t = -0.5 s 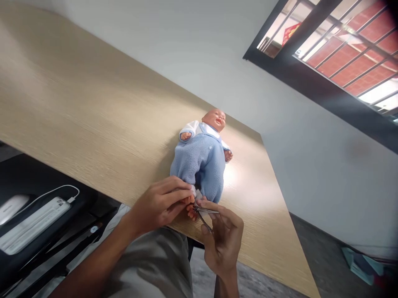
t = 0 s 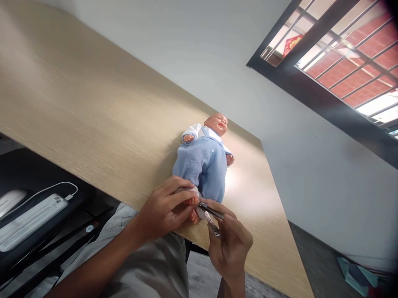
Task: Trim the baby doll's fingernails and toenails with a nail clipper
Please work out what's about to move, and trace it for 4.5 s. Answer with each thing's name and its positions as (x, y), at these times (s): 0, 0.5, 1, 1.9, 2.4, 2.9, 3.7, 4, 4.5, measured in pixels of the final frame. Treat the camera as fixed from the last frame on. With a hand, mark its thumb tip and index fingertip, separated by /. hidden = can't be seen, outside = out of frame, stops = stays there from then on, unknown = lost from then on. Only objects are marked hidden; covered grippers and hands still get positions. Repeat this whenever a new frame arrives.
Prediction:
baby doll in blue overalls: (205, 157) (201, 157) (201, 156) (208, 148) (212, 150) (209, 150) (209, 151) (208, 150) (216, 157)
metal nail clipper: (210, 216) (206, 218) (204, 218) (226, 184) (219, 203) (218, 203) (211, 209) (217, 238) (217, 238)
left hand: (194, 199)/(197, 199) (194, 199)/(198, 199) (193, 200)/(197, 201) (215, 183)/(216, 183) (209, 187)/(215, 181) (209, 186)/(215, 182) (209, 188)/(217, 183) (208, 187)/(211, 182) (207, 189)/(210, 184)
right hand: (212, 223)/(222, 215) (207, 225)/(202, 221) (199, 221)/(194, 232) (229, 192)/(240, 174) (224, 206)/(229, 195) (224, 207)/(231, 200) (219, 209)/(208, 214) (259, 214)/(265, 212) (240, 242)/(245, 232)

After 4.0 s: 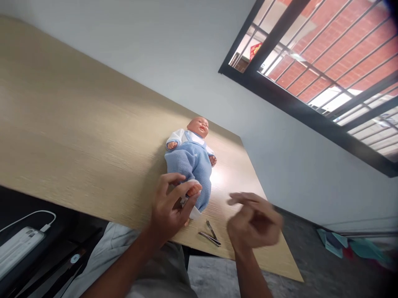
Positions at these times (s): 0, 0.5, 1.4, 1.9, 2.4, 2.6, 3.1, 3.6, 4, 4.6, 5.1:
baby doll in blue overalls: (192, 156) (200, 162) (198, 158) (196, 157) stops
metal nail clipper: (210, 237) (210, 237) (239, 211) (209, 211) (207, 210) (206, 212) (204, 211) (219, 213) (212, 209) (205, 209) (204, 211)
right hand: (242, 208)/(245, 206) (231, 238)/(234, 228) (241, 217)/(245, 192) (210, 209)/(206, 201) (214, 211)/(204, 212) (213, 209)/(206, 213) (210, 209)/(202, 219) (216, 215)/(227, 205) (212, 208)/(215, 209) (205, 211)/(208, 214) (202, 212)/(206, 216)

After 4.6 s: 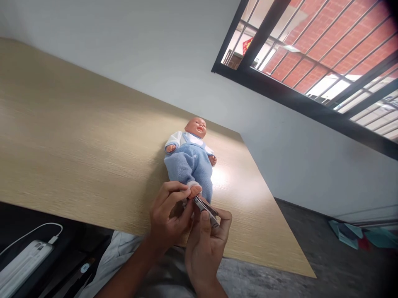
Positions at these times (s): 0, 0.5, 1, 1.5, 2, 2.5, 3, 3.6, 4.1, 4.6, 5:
metal nail clipper: (206, 209) (205, 211) (205, 214) (203, 213) (201, 214) (198, 214) (222, 205) (235, 166) (212, 170) (196, 147) (188, 139)
left hand: (192, 194)/(195, 195) (191, 194)/(193, 195) (190, 195)/(192, 196) (188, 197)/(190, 197) (186, 197)/(190, 197) (185, 198)/(189, 196) (180, 199)/(196, 189) (188, 207)/(193, 203) (195, 172)/(192, 175) (184, 156)/(180, 157) (177, 145)/(181, 144)
right hand: (206, 212)/(209, 214) (202, 213)/(207, 217) (199, 215)/(210, 214) (201, 215)/(205, 212) (196, 214)/(203, 212) (194, 216)/(203, 213) (219, 206)/(224, 200) (243, 170)/(239, 172) (197, 166)/(205, 158) (193, 145)/(195, 145) (185, 141)/(190, 140)

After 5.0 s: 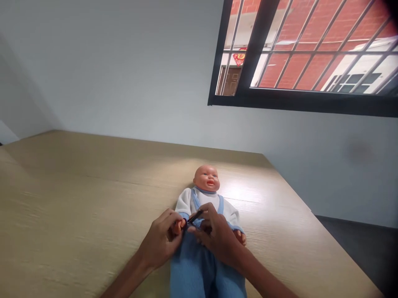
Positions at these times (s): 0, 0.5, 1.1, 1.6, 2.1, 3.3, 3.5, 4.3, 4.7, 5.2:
baby doll in blue overalls: (206, 240) (206, 222) (202, 217) (202, 219) (203, 218) (202, 216) (202, 217) (205, 219) stops
metal nail clipper: (193, 219) (203, 195) (196, 205) (196, 205) (198, 202) (190, 204) (187, 202) (203, 206) (205, 206) (197, 205)
left hand: (181, 226)/(186, 225) (192, 203)/(194, 200) (192, 211)/(193, 201) (193, 210)/(192, 202) (190, 208)/(190, 197) (194, 205)/(191, 201) (194, 208)/(190, 201) (188, 207)/(188, 203) stops
right hand: (189, 227)/(196, 217) (199, 203)/(206, 196) (194, 207)/(192, 205) (192, 205)/(188, 205) (196, 211)/(198, 193) (194, 213)/(188, 209) (197, 213)/(185, 209) (203, 215)/(201, 201) (209, 211)/(202, 202) (205, 203)/(197, 204)

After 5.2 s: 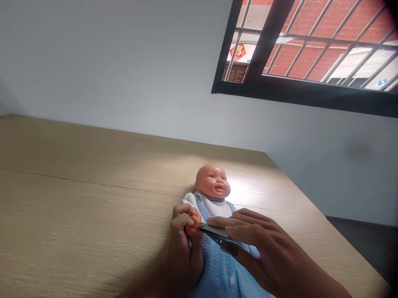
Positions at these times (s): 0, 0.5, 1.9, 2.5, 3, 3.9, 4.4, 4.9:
baby doll in blue overalls: (219, 247) (219, 247) (219, 246) (219, 246) (219, 246) (218, 244) (219, 246) (226, 256)
metal nail clipper: (216, 234) (213, 238) (211, 244) (211, 246) (210, 249) hidden hidden (308, 227)
left hand: (194, 227)/(197, 226) (193, 226)/(197, 226) (194, 227)/(194, 234) (194, 227)/(195, 232) (197, 228)/(194, 233) (199, 226)/(194, 237) (198, 224)/(193, 236) (214, 275)/(199, 255)
right hand: (230, 231)/(217, 234) (240, 246)/(220, 252) outside/(218, 259) unknown

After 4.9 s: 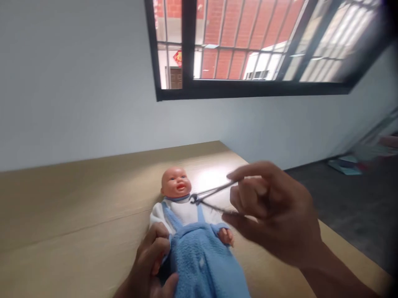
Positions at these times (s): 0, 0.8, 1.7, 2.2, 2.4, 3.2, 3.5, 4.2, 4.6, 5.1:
baby doll in blue overalls: (191, 245) (206, 248) (206, 240) (203, 240) (202, 241) (197, 243) stops
metal nail clipper: (213, 198) (275, 239) (249, 237) (247, 230) (242, 232) (226, 231) (221, 234) (236, 229) (233, 228) (236, 224)
left hand: (181, 268)/(170, 257) (237, 238)/(240, 242) (235, 225)/(236, 228) (235, 226)/(237, 227) (235, 224)/(237, 227) (232, 223)/(239, 227) (231, 224)/(240, 226) (233, 217)/(239, 227) (232, 216)/(242, 226) (233, 218)/(238, 228)
right hand: (222, 208)/(224, 187) (270, 246)/(288, 238) (247, 242)/(251, 242) (243, 231)/(243, 228) (239, 231)/(245, 237) (227, 228)/(229, 247) (227, 228)/(226, 240) (233, 231)/(237, 233) (230, 229)/(233, 232) (231, 224)/(233, 225)

